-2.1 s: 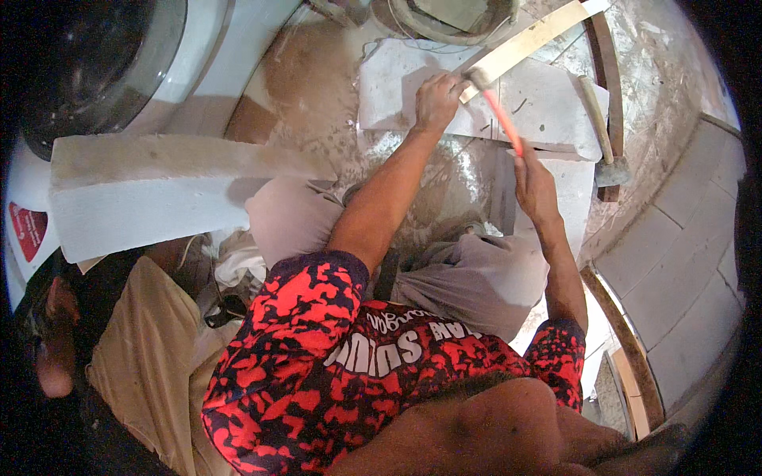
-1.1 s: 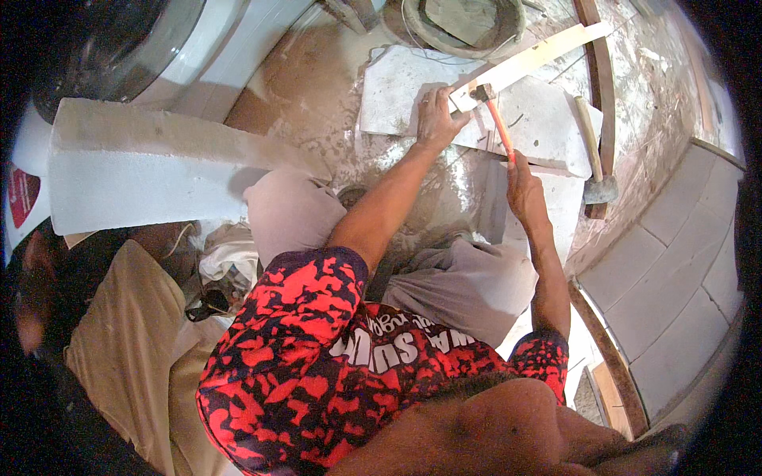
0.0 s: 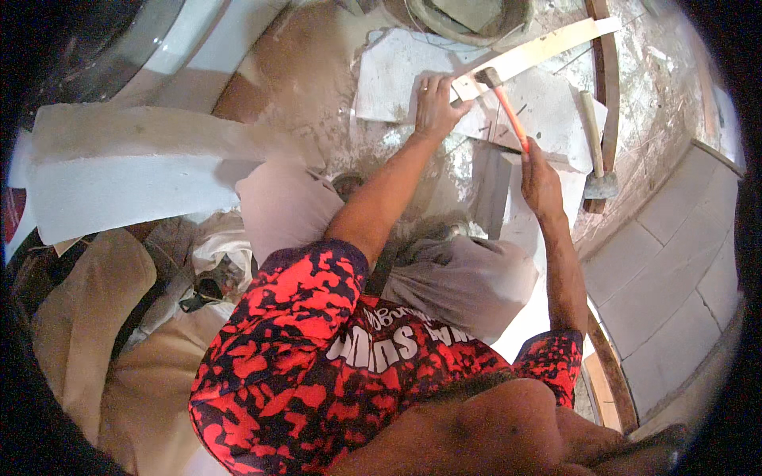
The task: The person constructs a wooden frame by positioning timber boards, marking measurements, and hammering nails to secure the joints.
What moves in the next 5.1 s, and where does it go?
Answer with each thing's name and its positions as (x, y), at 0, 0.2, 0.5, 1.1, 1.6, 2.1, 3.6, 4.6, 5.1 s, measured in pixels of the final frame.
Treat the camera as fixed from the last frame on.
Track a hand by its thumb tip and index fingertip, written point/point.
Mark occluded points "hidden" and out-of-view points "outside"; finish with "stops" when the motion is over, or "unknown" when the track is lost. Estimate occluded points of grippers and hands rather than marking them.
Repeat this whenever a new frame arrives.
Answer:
orange-handled hammer: (507, 108) (560, 133) (559, 98) (516, 142) (531, 121) (497, 133) (487, 129) (481, 139) (481, 139)
pale wooden slat: (526, 56) (525, 46) (516, 57) (526, 63) (529, 57) (523, 59) (521, 56) (556, 41) hidden
long white batten: (548, 40) (542, 30) (503, 48) (529, 48) (532, 44) (527, 44) (512, 44) (557, 25) hidden
steel nail: (468, 77) (468, 76) (469, 81) (468, 91) (464, 89) (462, 89) (468, 85) outside hidden
right hand: (525, 156)/(530, 137) (536, 163)/(538, 139) (545, 155)/(550, 132) (513, 195)/(516, 176) (521, 173)/(524, 159) (499, 190)/(503, 173) (480, 173)/(485, 160) (515, 50)/(534, 60) unknown

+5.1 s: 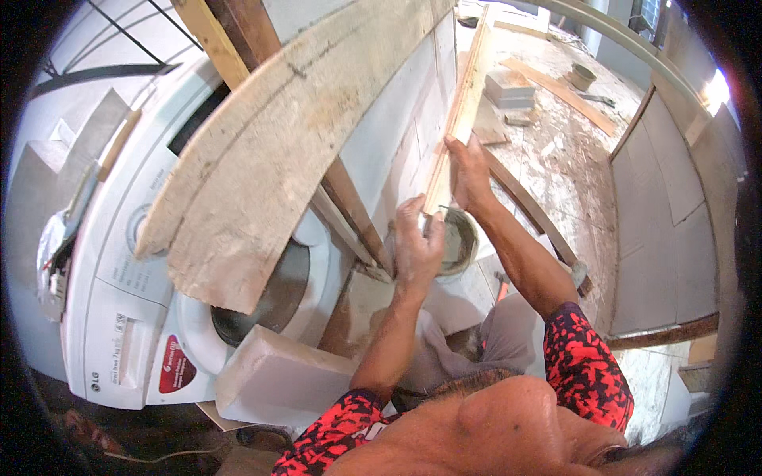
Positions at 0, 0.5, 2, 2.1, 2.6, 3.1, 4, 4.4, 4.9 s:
pale wooden slat: (462, 119) (417, 2) (409, 29) (412, 34) (408, 41) (408, 47) (415, 57) (420, 57) (405, 53)
long white batten: (456, 109) outside outside outside outside (342, 0) (363, 1) outside outside
steel nail: (445, 207) (372, 105) (317, 27) (323, 28) (318, 38) (315, 43) (325, 49) (326, 45) (319, 53)
left hand: (439, 219)/(421, 200) (366, 107)/(340, 75) (307, 10)/(285, 5) (314, 10)/(288, 4) (307, 25)/(282, 14) (306, 28)/(278, 20) (307, 42)/(282, 29) (312, 35)/(263, 21) (303, 42)/(258, 45)
right hand: (450, 139)/(450, 129) (388, 8)/(370, 21) outside outside outside outside outside outside (402, 79)/(393, 36)

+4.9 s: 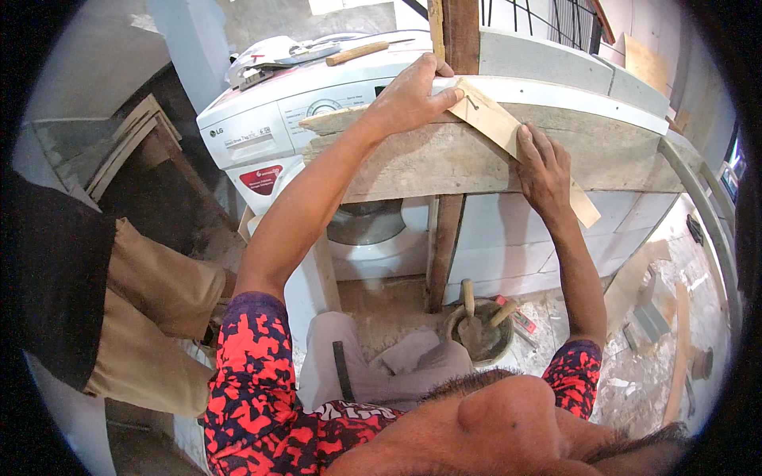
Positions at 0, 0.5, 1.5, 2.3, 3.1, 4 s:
pale wooden slat: (522, 143) (558, 106) (546, 103) (552, 94) stops
long white batten: (571, 98) (600, 100) (593, 102) (595, 95) stops
steel nail: (473, 104) (468, 96) (477, 95) (474, 83) stops
left hand: (459, 91)/(445, 75) (442, 83)/(440, 71) (441, 82)/(445, 70) (441, 69)/(447, 60) (441, 68)/(446, 61) (457, 81)/(452, 63)
right hand: (521, 162)/(524, 128) (551, 120)/(533, 90) (548, 118)/(532, 84) (547, 108)/(532, 77) (540, 109)/(532, 76) (539, 106)/(529, 77)

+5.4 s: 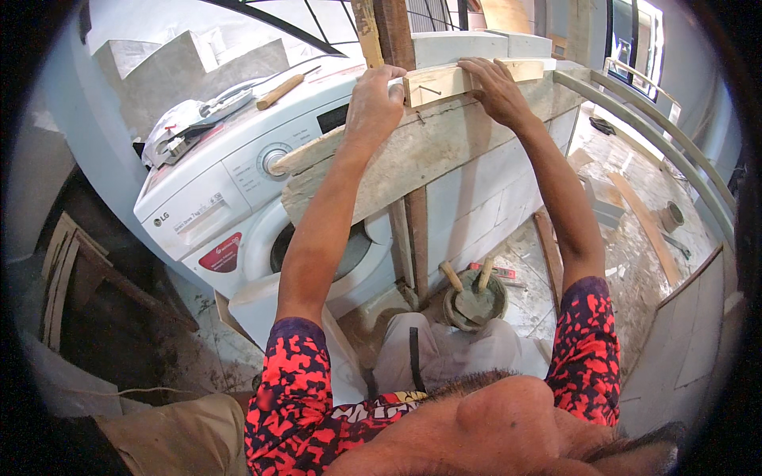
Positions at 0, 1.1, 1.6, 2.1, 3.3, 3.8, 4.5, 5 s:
pale wooden slat: (479, 76) (477, 77) (493, 91) (547, 228) (554, 295) (550, 310) (531, 308) (520, 312)
long white batten: (500, 63) (508, 61) (485, 71) (475, 85) (551, 311) stops
steel nail: (430, 90) (425, 92) (449, 86) (559, 235) hidden (507, 293) (508, 312) (494, 312)
left hand: (399, 86)/(399, 75) (398, 86)/(393, 76) (399, 87)/(394, 75) (404, 107)/(401, 92) (530, 306)/(528, 292) (506, 301)/(504, 285) (505, 319)/(504, 303) (492, 324)/(490, 308)
right hand: (472, 91)/(463, 64) (469, 90)/(459, 64) (487, 103)/(487, 72) (553, 249)/(570, 224) (554, 322)/(567, 303) (540, 318)/(545, 302) (511, 313)/(517, 323) (496, 322)/(502, 329)

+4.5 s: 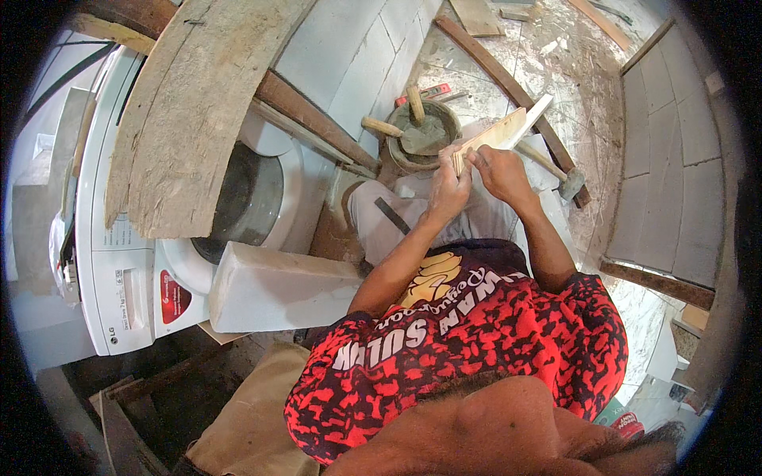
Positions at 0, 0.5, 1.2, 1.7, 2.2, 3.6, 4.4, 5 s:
pale wooden slat: (493, 138) (482, 146) (466, 141) (471, 140) (465, 159) (451, 129) (447, 122) (440, 125)
steel nail: (467, 155) (450, 161) (429, 168) (440, 182) (451, 197) (458, 200) (463, 192) (460, 198)
left hand: (467, 166)/(456, 146) (456, 174)/(443, 157) (432, 170)/(419, 157) (446, 176)/(432, 160) (451, 165)/(464, 172) (459, 161)/(448, 141) stops
right hand: (471, 156)/(485, 163) (458, 175)/(470, 178) (481, 159)/(479, 157) (452, 177)/(456, 174) (455, 200)/(459, 197) (465, 197)/(475, 204) (472, 188)/(478, 195) (472, 188)/(478, 200)

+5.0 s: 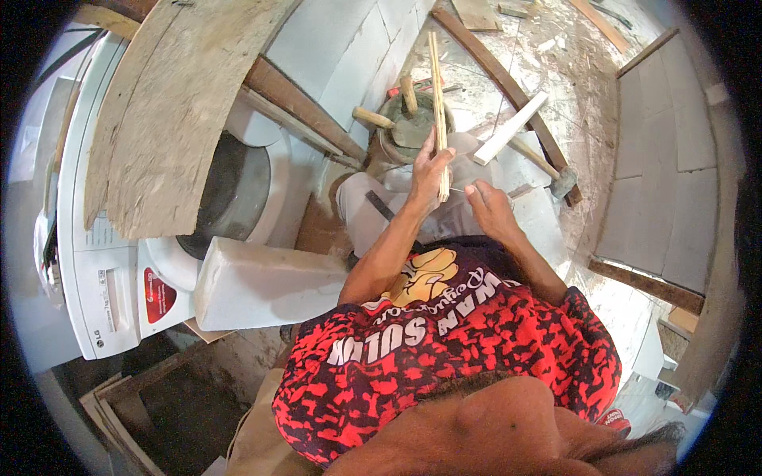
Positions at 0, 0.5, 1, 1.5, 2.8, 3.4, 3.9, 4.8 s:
pale wooden slat: (439, 114) (436, 113) (440, 113) (439, 112) (477, 110) (494, 122) (451, 106) (464, 138)
long white batten: (511, 127) (511, 127) (511, 127) (511, 127) (511, 127) (511, 127) (516, 125) (480, 132)
steel nail: (457, 190) (459, 189) (462, 178) (468, 182) (492, 154) hidden hidden hidden
left hand: (456, 151)/(441, 127) (456, 151)/(441, 130) (453, 143)/(438, 123) (453, 150)/(435, 126) (478, 168)/(465, 144) (455, 148)/(468, 147) (416, 153)/(415, 147) (434, 180)/(436, 169)
right hand: (471, 182)/(475, 194) (472, 183)/(481, 192) (474, 173)/(481, 183) (477, 177)/(485, 187) (507, 143)/(498, 146) (497, 114)/(490, 120) (506, 130)/(504, 142) (465, 151)/(466, 145)

